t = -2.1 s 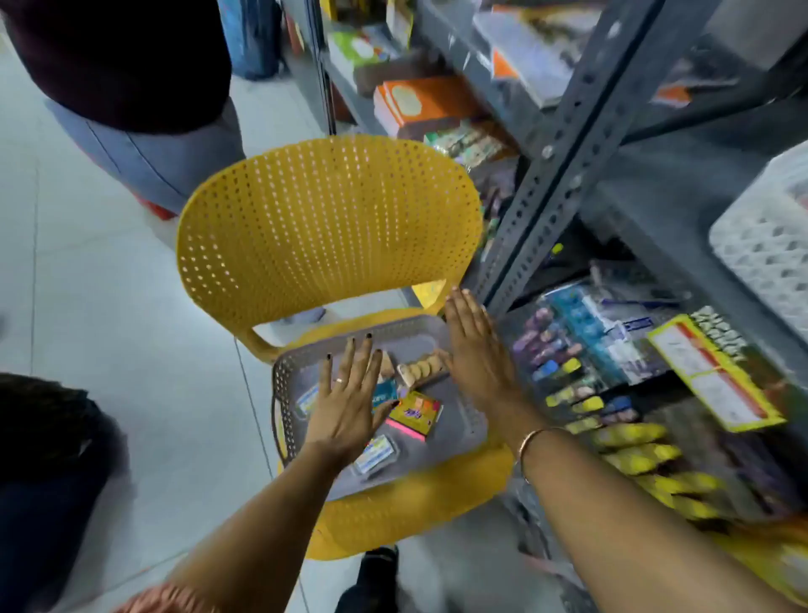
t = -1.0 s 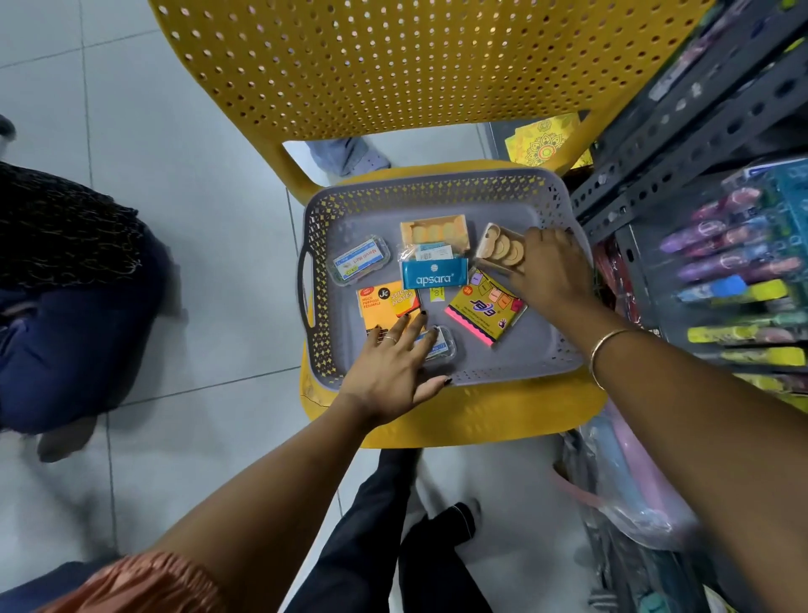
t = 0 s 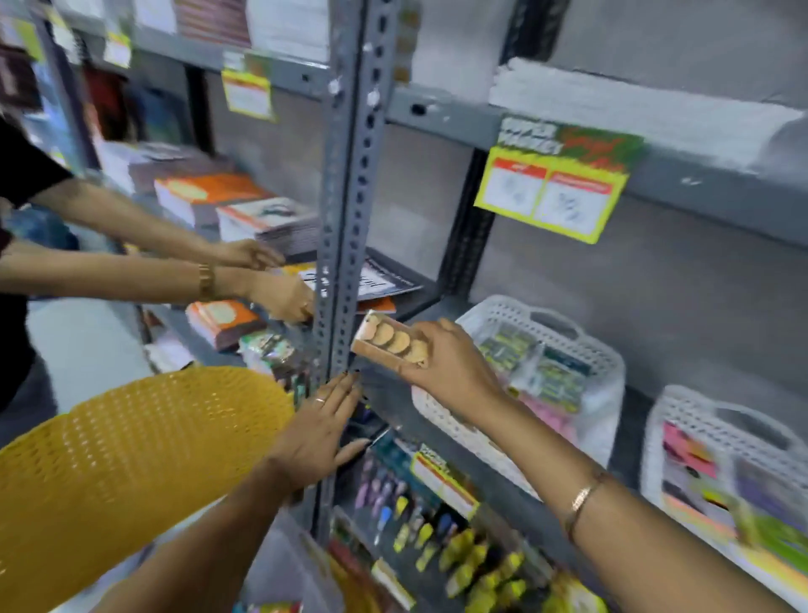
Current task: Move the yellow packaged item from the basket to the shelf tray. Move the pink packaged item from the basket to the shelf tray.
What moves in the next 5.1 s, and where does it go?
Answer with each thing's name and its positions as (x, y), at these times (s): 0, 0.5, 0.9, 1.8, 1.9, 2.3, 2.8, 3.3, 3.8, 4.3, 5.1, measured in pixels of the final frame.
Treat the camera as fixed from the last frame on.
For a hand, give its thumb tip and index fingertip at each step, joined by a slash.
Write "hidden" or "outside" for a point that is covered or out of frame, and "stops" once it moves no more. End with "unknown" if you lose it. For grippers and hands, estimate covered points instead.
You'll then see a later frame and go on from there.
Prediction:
tan biscuit-shaped eraser pack: (393, 341) (482, 385) (455, 389) stops
yellow and pink sticky note pack: outside outside outside outside outside outside outside outside (299, 486) (574, 347) (737, 551)
left hand: (378, 425)/(356, 393) (408, 427)/(404, 367) (410, 428)/(402, 369) (319, 499)/(307, 455) (277, 561)/(260, 517) outside outside outside (267, 612)/(239, 549) (525, 492)/(496, 411) (642, 601)/(628, 516)
right hand: (404, 362)/(413, 338) (484, 407)/(500, 379) (457, 405)/(472, 383) (378, 417)/(378, 405) (344, 456)/(342, 437) (280, 608)/(284, 574) outside/(272, 589) outside/(276, 587) (303, 517)/(318, 460) (560, 384)/(584, 339) (731, 588)/(737, 514)

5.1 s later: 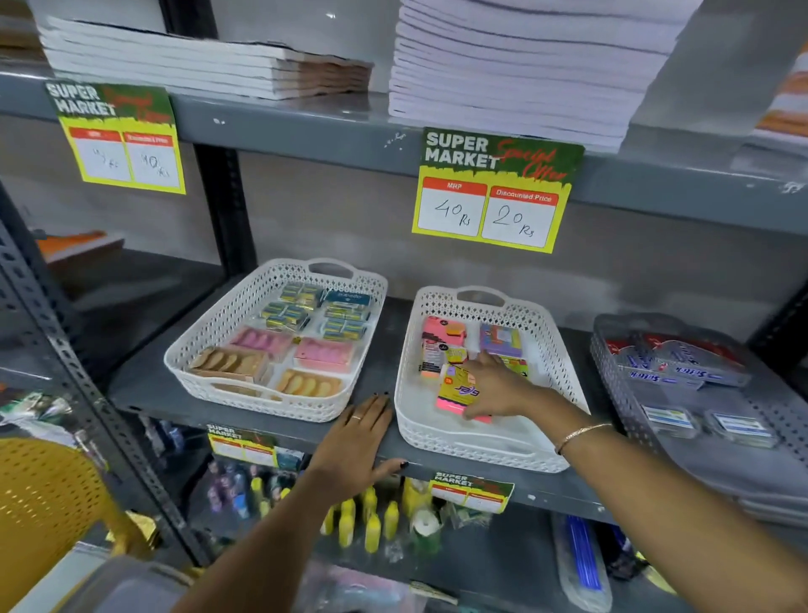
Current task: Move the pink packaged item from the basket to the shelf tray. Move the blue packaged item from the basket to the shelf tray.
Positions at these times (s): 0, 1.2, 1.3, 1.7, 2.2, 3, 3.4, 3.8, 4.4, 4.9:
yellow and pink sticky note pack: (462, 389) (441, 409) stops
clear plastic case with blue label: outside outside outside outside outside outside outside (129, 531) (589, 350) (706, 426)
left hand: (405, 456)/(392, 401) (406, 455)/(393, 401) (405, 456)/(393, 403) (344, 506)/(330, 462) outside outside outside outside (557, 456)/(503, 400) (644, 503)/(611, 441)
right hand: (461, 415)/(465, 363) (430, 383)/(430, 364) (415, 356)/(416, 350) (221, 356)/(228, 356) outside outside outside (153, 542)/(146, 500) (594, 372)/(581, 345) (717, 449)/(707, 423)

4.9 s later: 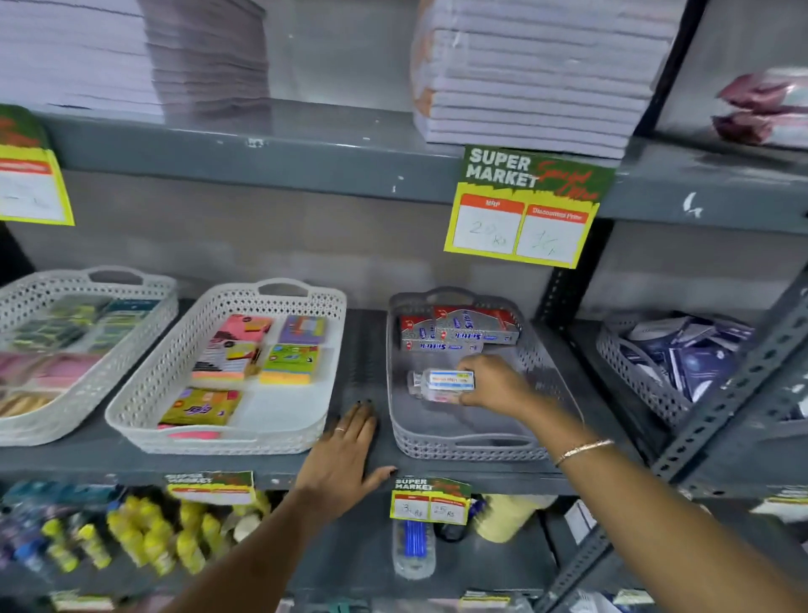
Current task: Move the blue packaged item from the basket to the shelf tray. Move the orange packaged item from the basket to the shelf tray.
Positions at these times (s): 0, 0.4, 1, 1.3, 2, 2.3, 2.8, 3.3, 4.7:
clear plastic case with blue label: (447, 383) (437, 412) (436, 415) (436, 417) hidden hidden hidden hidden hidden
left hand: (393, 465)/(375, 411) (393, 469)/(377, 415) (393, 467)/(381, 413) (394, 467)/(382, 413) (303, 520)/(300, 469) outside/(28, 563) outside outside outside
right hand: (458, 403)/(458, 380) (450, 427)/(444, 405) (450, 433)/(442, 410) (448, 434)/(441, 412) (269, 354)/(264, 330) outside outside outside outside

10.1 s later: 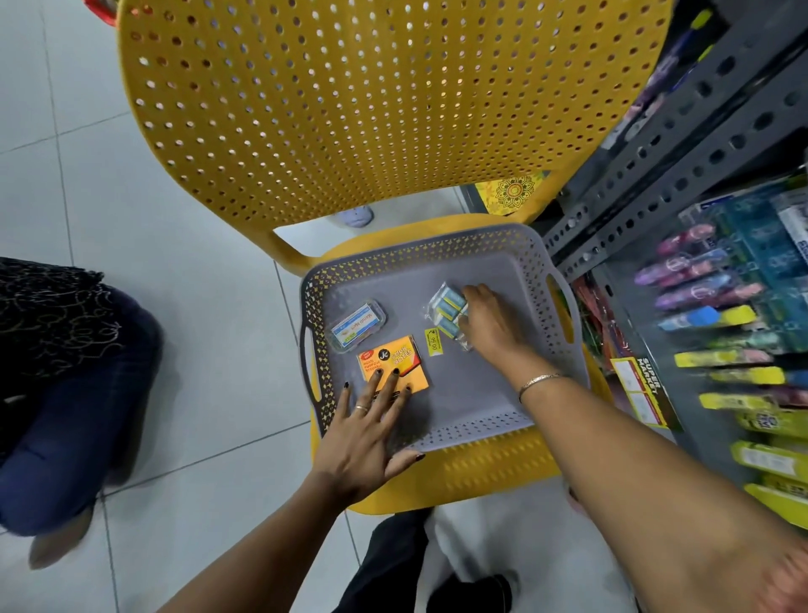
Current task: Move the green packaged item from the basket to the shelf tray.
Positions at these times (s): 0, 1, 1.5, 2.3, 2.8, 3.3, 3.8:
left hand: (422, 444)/(404, 385) (718, 323)/(655, 173) unknown

